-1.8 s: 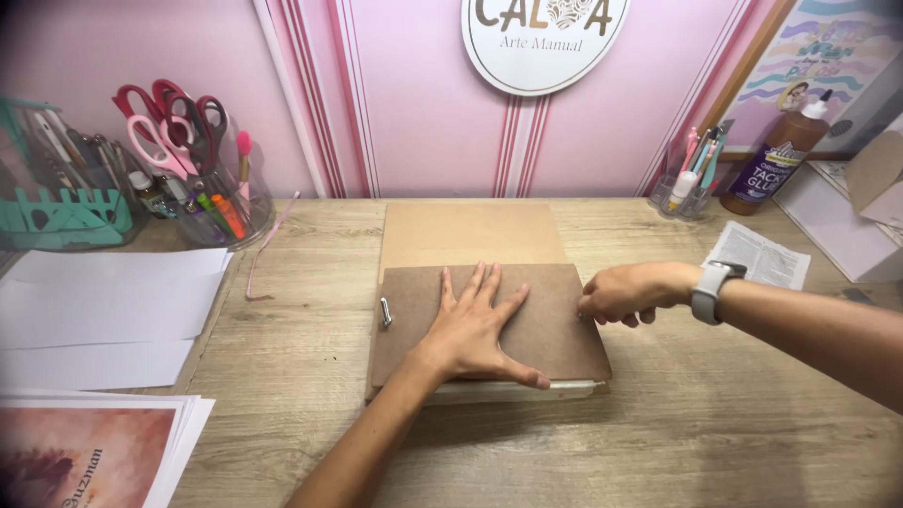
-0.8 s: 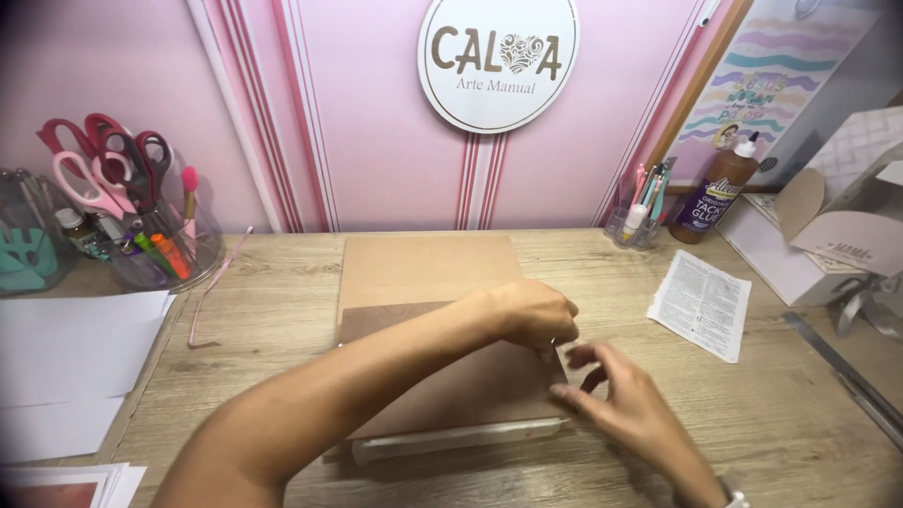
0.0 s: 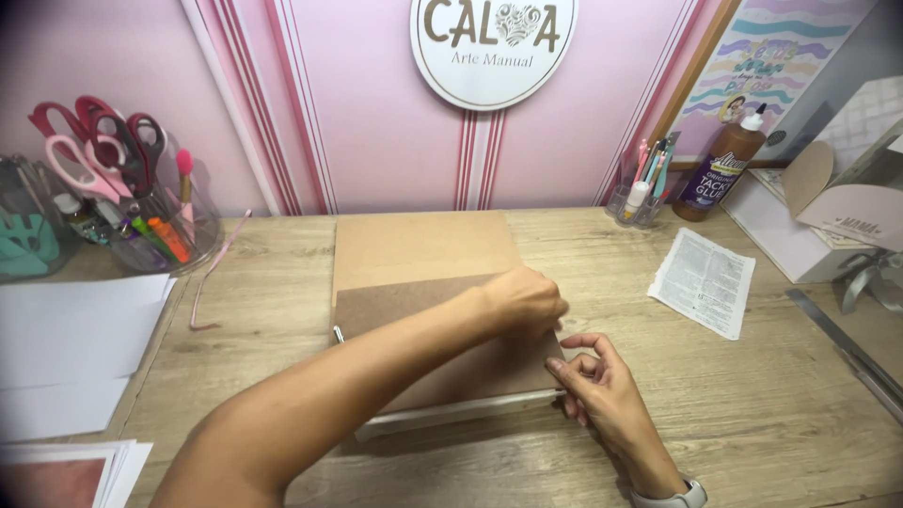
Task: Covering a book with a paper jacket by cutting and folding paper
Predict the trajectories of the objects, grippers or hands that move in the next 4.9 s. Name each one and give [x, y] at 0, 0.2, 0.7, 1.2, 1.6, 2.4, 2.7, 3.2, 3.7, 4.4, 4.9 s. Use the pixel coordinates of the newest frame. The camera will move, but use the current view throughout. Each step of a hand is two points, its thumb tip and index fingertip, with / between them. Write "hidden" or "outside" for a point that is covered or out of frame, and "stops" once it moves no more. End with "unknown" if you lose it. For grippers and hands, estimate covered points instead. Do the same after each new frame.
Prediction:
left hand: [559, 328]/[544, 315] [552, 307]/[544, 302] [566, 329]/[551, 308] [543, 331]/[547, 312] [547, 303]/[544, 295] [534, 322]/[543, 325] [548, 304]/[547, 301] [555, 325]/[538, 296] [560, 324]/[534, 345] [355, 330]/[346, 317] [346, 352]/[336, 334]
right hand: [550, 363]/[563, 349] [553, 360]/[563, 346] [553, 356]/[556, 334] [553, 357]/[557, 337] [550, 355]/[559, 331] [551, 355]/[558, 333] [552, 354]/[558, 334] [551, 354]/[558, 335] [555, 353]/[564, 329] [369, 391]/[365, 325] [439, 353]/[435, 303]

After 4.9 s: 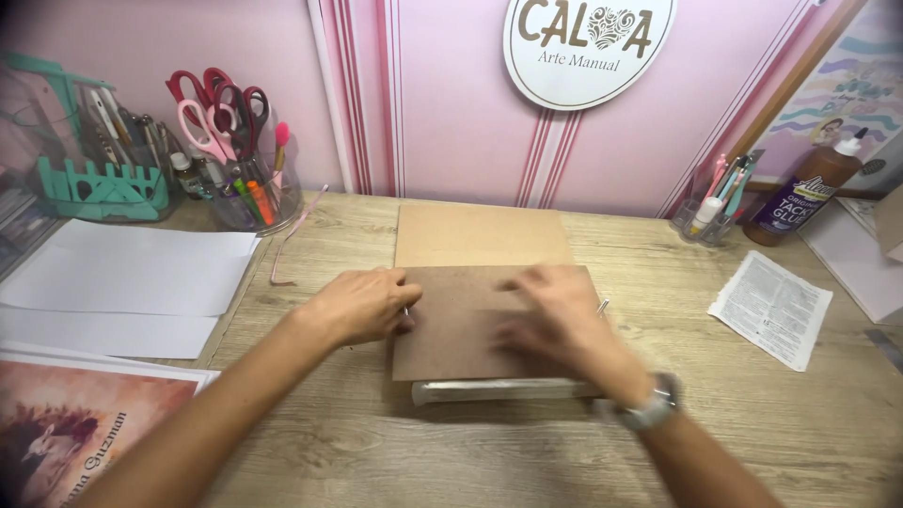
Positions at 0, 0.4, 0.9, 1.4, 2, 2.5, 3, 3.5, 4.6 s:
left hand: [412, 324]/[405, 306] [414, 301]/[427, 287] [411, 286]/[396, 280] [411, 318]/[417, 299] [401, 308]/[414, 299] [407, 316]/[397, 305] [406, 319]/[396, 305] [392, 311]/[405, 305] [403, 309]/[403, 308]
right hand: [499, 338]/[501, 289] [591, 319]/[606, 311] [590, 320]/[592, 309] [590, 318]/[592, 313] [589, 320]/[593, 316] stops

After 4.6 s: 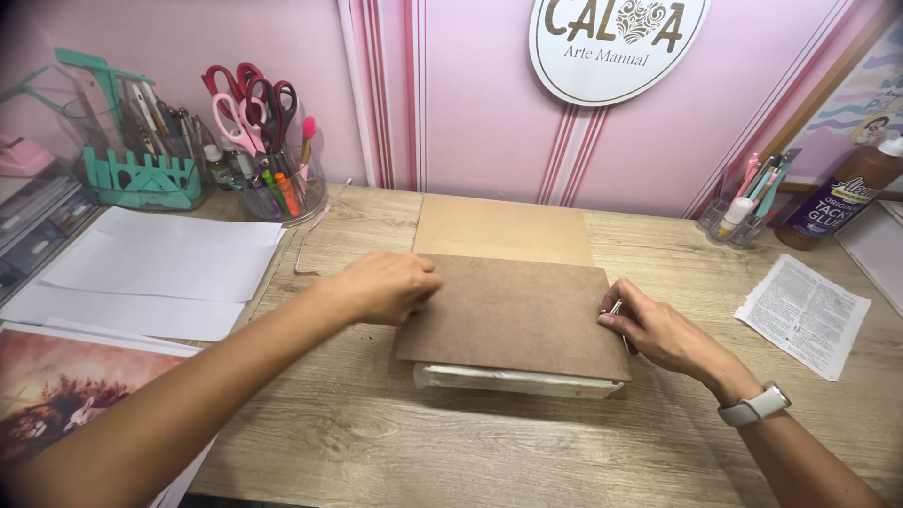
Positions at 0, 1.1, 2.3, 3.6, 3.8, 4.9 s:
left hand: [423, 300]/[423, 299] [423, 301]/[408, 294] [434, 300]/[426, 288] [379, 308]/[384, 252] [390, 321]/[394, 269] [410, 306]/[411, 294]
right hand: [608, 321]/[608, 316] [614, 322]/[604, 302] [608, 323]/[606, 306] [418, 314]/[436, 266] [450, 295]/[450, 251] [621, 294]/[612, 294]

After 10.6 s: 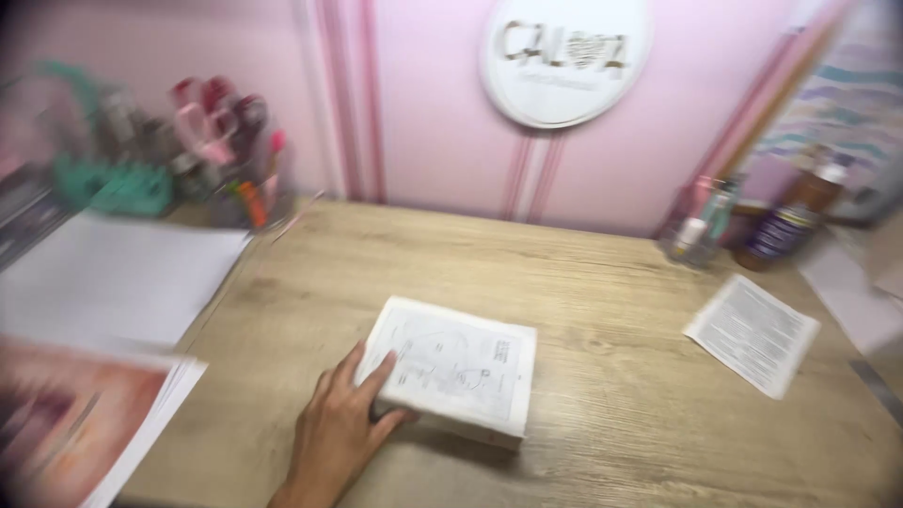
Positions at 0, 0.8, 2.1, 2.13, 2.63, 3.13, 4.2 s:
left hand: [408, 415]/[391, 355] [413, 411]/[436, 389] [385, 388]/[378, 319] [379, 396]/[371, 329] [427, 433]/[445, 401] [402, 444]/[416, 433] [287, 346]/[280, 330]
right hand: [872, 473]/outside [493, 432]/[470, 393] [528, 433]/[544, 364] [525, 448]/[547, 368] [493, 434]/[481, 411] [523, 450]/[510, 434] [516, 423]/[520, 409]

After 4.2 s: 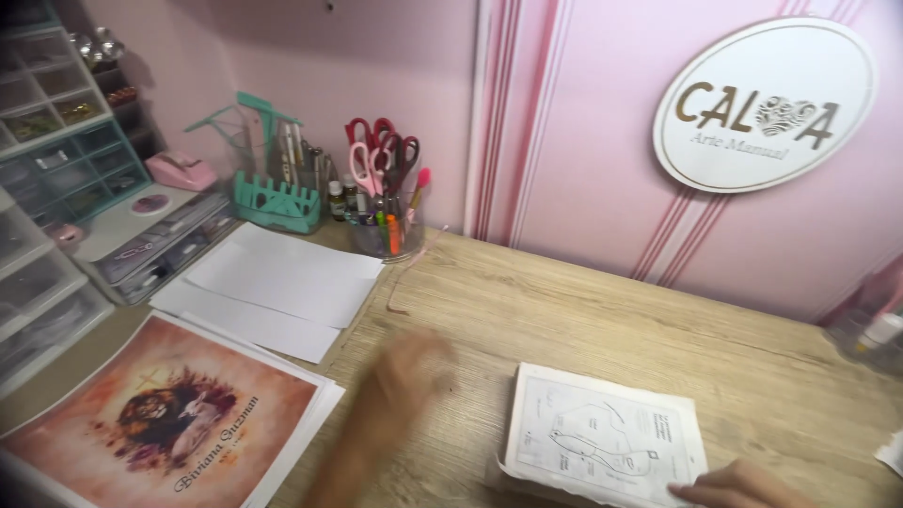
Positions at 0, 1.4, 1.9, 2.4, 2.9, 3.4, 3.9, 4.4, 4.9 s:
white and gray scissors: hidden [507, 70] outside outside outside outside outside outside outside
left hand: [449, 374]/[444, 356] [503, 77]/[503, 91] outside outside outside outside/[688, 485] outside/[675, 503] [640, 501]/[638, 506] [627, 501]/[633, 505]
right hand: outside/[688, 503] [717, 443]/[678, 427] outside outside outside outside outside outside outside

